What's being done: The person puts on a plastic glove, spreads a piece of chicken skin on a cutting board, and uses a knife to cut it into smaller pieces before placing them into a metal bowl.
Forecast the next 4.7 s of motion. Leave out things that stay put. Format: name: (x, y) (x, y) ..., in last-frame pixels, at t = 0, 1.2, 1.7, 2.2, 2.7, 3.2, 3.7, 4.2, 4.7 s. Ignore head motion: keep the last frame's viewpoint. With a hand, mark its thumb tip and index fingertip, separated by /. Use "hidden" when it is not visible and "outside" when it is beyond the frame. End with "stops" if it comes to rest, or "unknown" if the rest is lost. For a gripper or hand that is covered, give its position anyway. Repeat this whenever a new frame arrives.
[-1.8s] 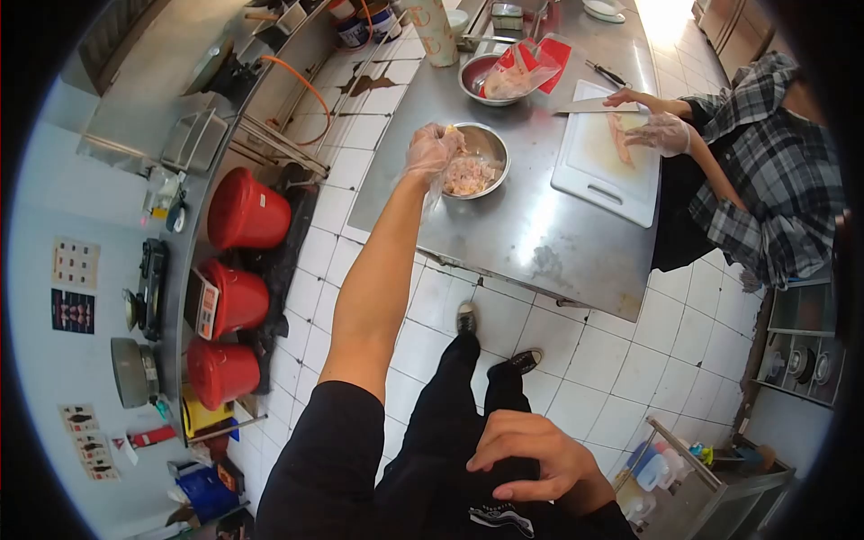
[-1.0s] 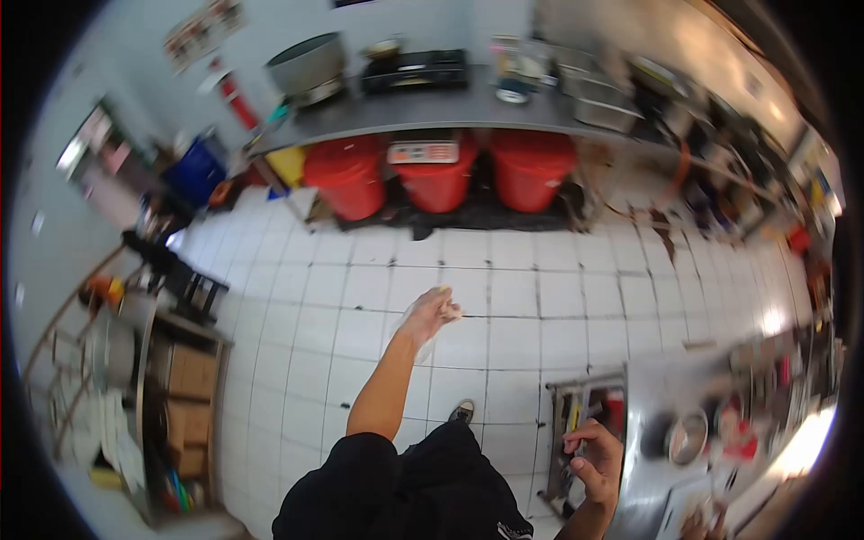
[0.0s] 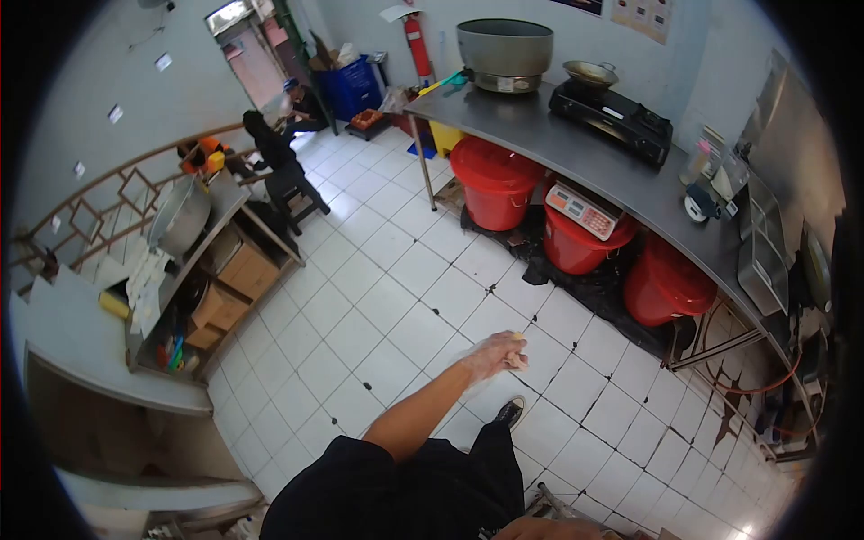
small chicken skin scrap: (517, 355) (456, 271) (416, 248) (410, 250) (456, 239) (514, 270) (407, 306) (296, 459) (279, 522)
left hand: (524, 341)/(523, 344) (447, 251)/(449, 255) (404, 233)/(406, 235) (397, 235)/(400, 237) (451, 222)/(451, 227) (522, 256)/(517, 254) (411, 305)/(402, 292) (262, 475)/(269, 459) (250, 535)/(255, 531)
right hand: outside (484, 369)/(428, 364) (334, 302)/(305, 305) (330, 286)/(293, 293) (497, 336)/(429, 333) (694, 294)/(652, 326) (547, 319)/(506, 298) (327, 490)/(312, 484) (261, 516)/(255, 515)

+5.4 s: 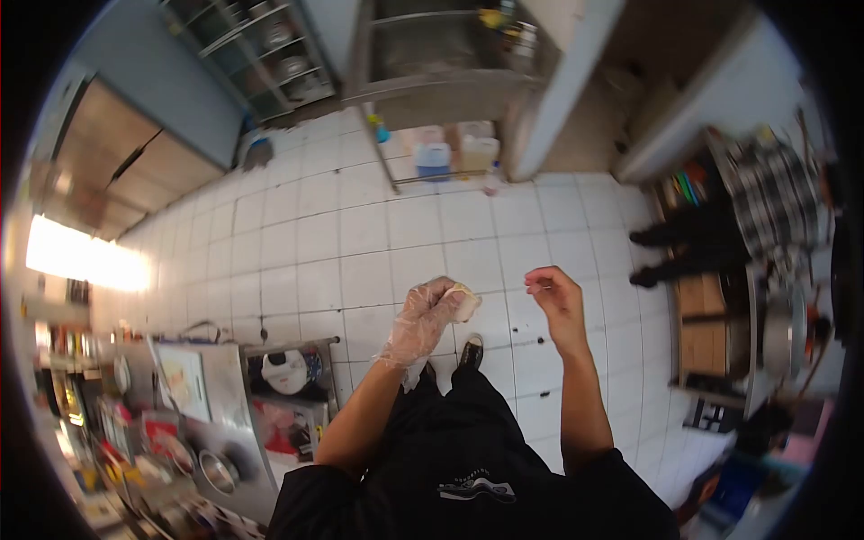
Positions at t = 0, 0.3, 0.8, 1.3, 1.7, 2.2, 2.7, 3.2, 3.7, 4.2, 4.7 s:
small chicken skin scrap: (464, 302) (334, 274) (199, 337) (194, 384) (193, 389) stops
clear plastic glove: hidden hidden (185, 399) (185, 399) (185, 399) (185, 399) (185, 399) (156, 402) (147, 400) (142, 369) (161, 310)
left hand: (462, 290)/(467, 304) (301, 272)/(316, 280) (176, 343)/(185, 341) (173, 388)/(180, 385) (172, 384)/(177, 393) (185, 410)/(188, 417) (194, 424)/(198, 429) (142, 400)/(140, 406) (128, 391)/(125, 397) (117, 358)/(115, 355) (136, 292)/(133, 284)
right hand: (532, 287)/(528, 279) (416, 244)/(415, 240) (234, 295)/(232, 290) (196, 272)/(194, 271) (167, 245)/(165, 245) (146, 308)/(144, 312) (146, 364)/(146, 369) (140, 400)/(135, 406) (130, 406)/(126, 402) (123, 379)/(119, 374) (138, 314)/(129, 308)

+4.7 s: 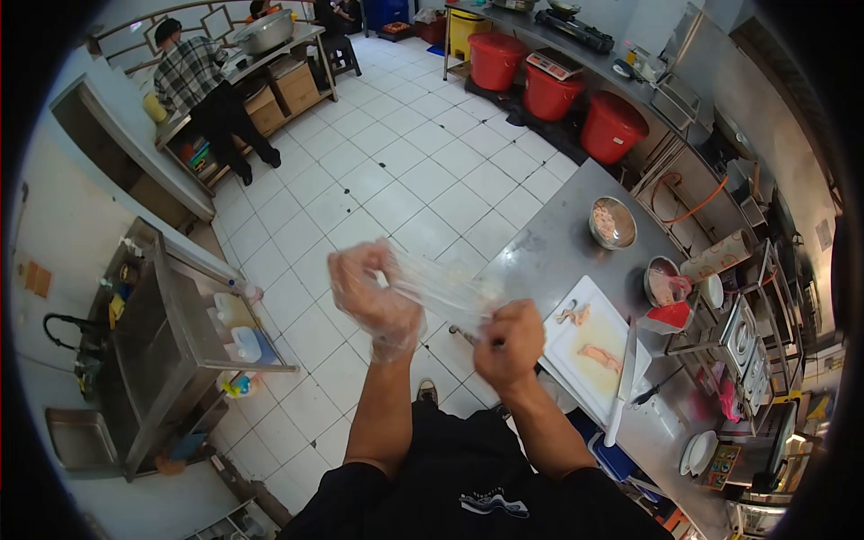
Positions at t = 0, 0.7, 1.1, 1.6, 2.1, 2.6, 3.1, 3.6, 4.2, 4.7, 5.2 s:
clear plastic glove: (439, 289) (417, 357) (409, 355) (441, 320) (427, 319) (462, 259) (512, 281) (492, 290) (499, 283) (526, 285) (521, 294)
left hand: (389, 240)/(384, 256) (429, 306)/(405, 307) (418, 296)/(396, 301) (423, 303)/(418, 283) (427, 303)/(414, 307) (446, 293)/(454, 279) (502, 350)/(512, 328) (466, 325)/(450, 295) (480, 315)/(482, 306) (501, 331)/(497, 332) (526, 350)/(528, 344)
right hand: (485, 314)/(493, 329) (434, 310)/(430, 302) (476, 271)/(476, 268) (455, 295)/(455, 292) (455, 310)/(462, 294) (450, 328)/(454, 280) (478, 300)/(494, 262) (488, 302)/(487, 264) (521, 294)/(490, 251) (507, 279)/(519, 258) (573, 321)/(512, 261)

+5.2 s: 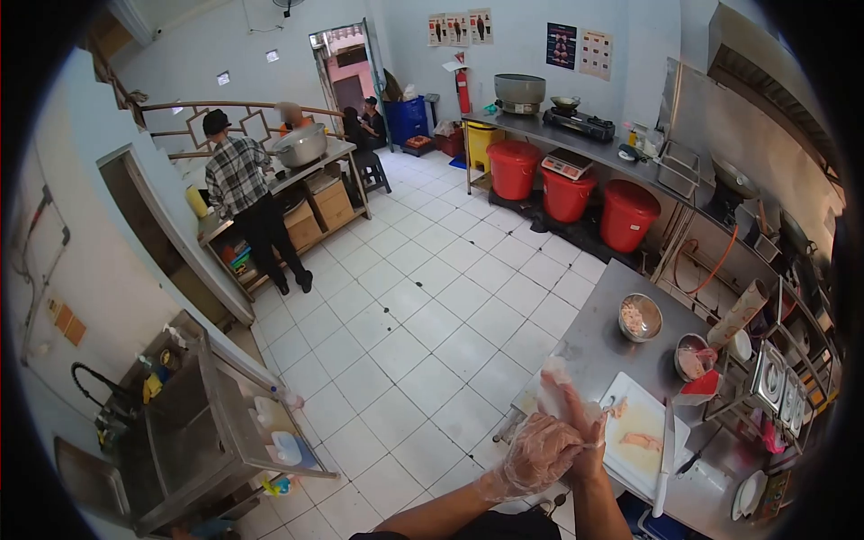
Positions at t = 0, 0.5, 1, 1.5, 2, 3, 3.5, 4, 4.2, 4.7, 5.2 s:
clear plastic glove: (567, 402) (662, 415) (724, 414) (749, 407) (745, 410) hidden hidden hidden hidden hidden hidden
left hand: (576, 446)/(577, 441) (654, 468)/(650, 462) (724, 458)/(721, 457) (745, 456)/(740, 456) (738, 461)/(735, 461) (678, 464)/(678, 452) (637, 492)/(626, 491) (584, 496)/(586, 495) (546, 502)/(545, 498) (444, 464)/(440, 451) (433, 482)/(419, 480)
right hand: (611, 417)/(559, 379) (678, 434)/(650, 398) (753, 411)/(723, 379) (771, 420)/(770, 374) (769, 423)/(762, 368) (745, 431)/(689, 442) (698, 460)/(646, 472) (610, 489)/(587, 495) (563, 500)/(548, 504) (482, 304)/(476, 286) (416, 448)/(399, 453)

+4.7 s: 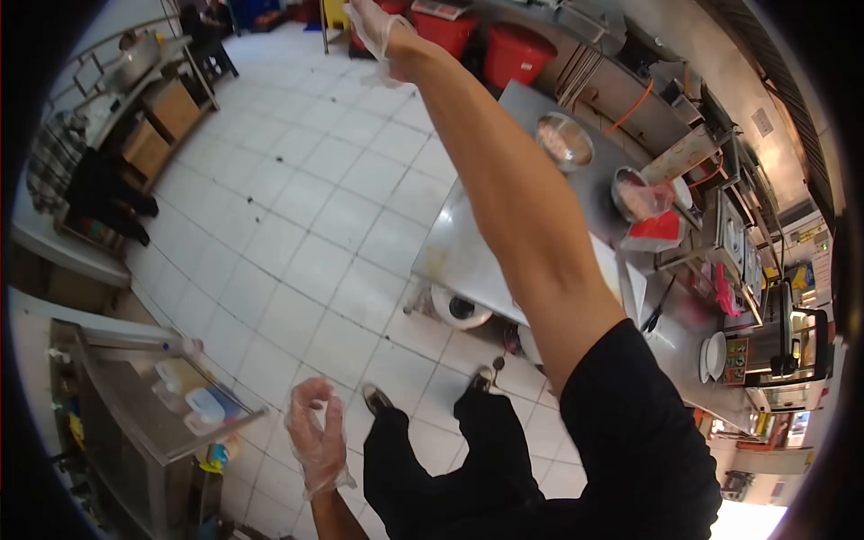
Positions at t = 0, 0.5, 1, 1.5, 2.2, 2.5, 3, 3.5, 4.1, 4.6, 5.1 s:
left hand: (340, 400)/(326, 382) (341, 423)/(324, 424) (489, 439)/(475, 425) (737, 368)/(733, 369) (721, 325)/(733, 311) (681, 312)/(679, 284) (629, 317)/(647, 322) (652, 283)/(632, 279) (576, 364)/(570, 355) (596, 290)/(593, 274) (607, 275)/(604, 281)
right hand: (312, 112)/(307, 98) (305, 372)/(291, 382) (488, 310)/(379, 282) (781, 322)/(748, 231) (769, 236)/(764, 196) (835, 242)/(797, 136) (737, 425)/(624, 318) (699, 432)/(498, 340) (627, 295)/(598, 281) (608, 289)/(609, 286) (624, 282)/(617, 282)

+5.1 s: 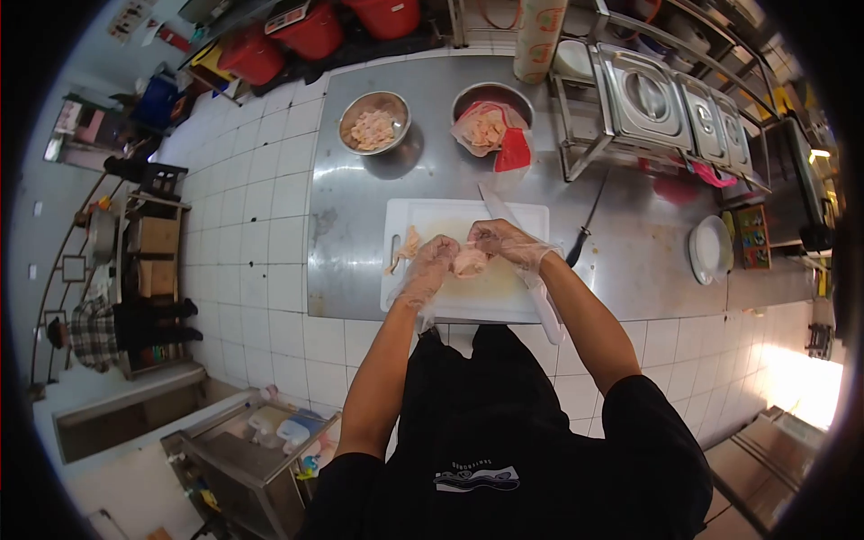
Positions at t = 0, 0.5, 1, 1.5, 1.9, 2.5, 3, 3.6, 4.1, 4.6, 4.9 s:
long strip of chicken skin: (468, 261) (461, 257) (433, 273) (436, 267) (440, 281) (455, 261) (442, 257) (442, 289) (438, 291) (451, 276) (448, 235)
left hand: (457, 246)/(459, 253) (440, 253)/(446, 257) (430, 253)/(434, 258) (424, 261)/(424, 267) (454, 289)/(445, 254) (467, 262)/(461, 254) (412, 226)/(432, 247) (441, 266)/(440, 288) (437, 269)/(437, 278) (447, 276)/(445, 281) (433, 244)/(434, 245)
right hand: (474, 250)/(471, 249) (472, 247)/(465, 246) (450, 282)/(448, 275) (460, 251)/(456, 248) (459, 267)/(463, 277) (471, 244)/(476, 253) (460, 261)/(458, 258) (480, 289)/(475, 275) (456, 296)/(457, 297) (468, 267)/(471, 274) (473, 230)/(472, 226)

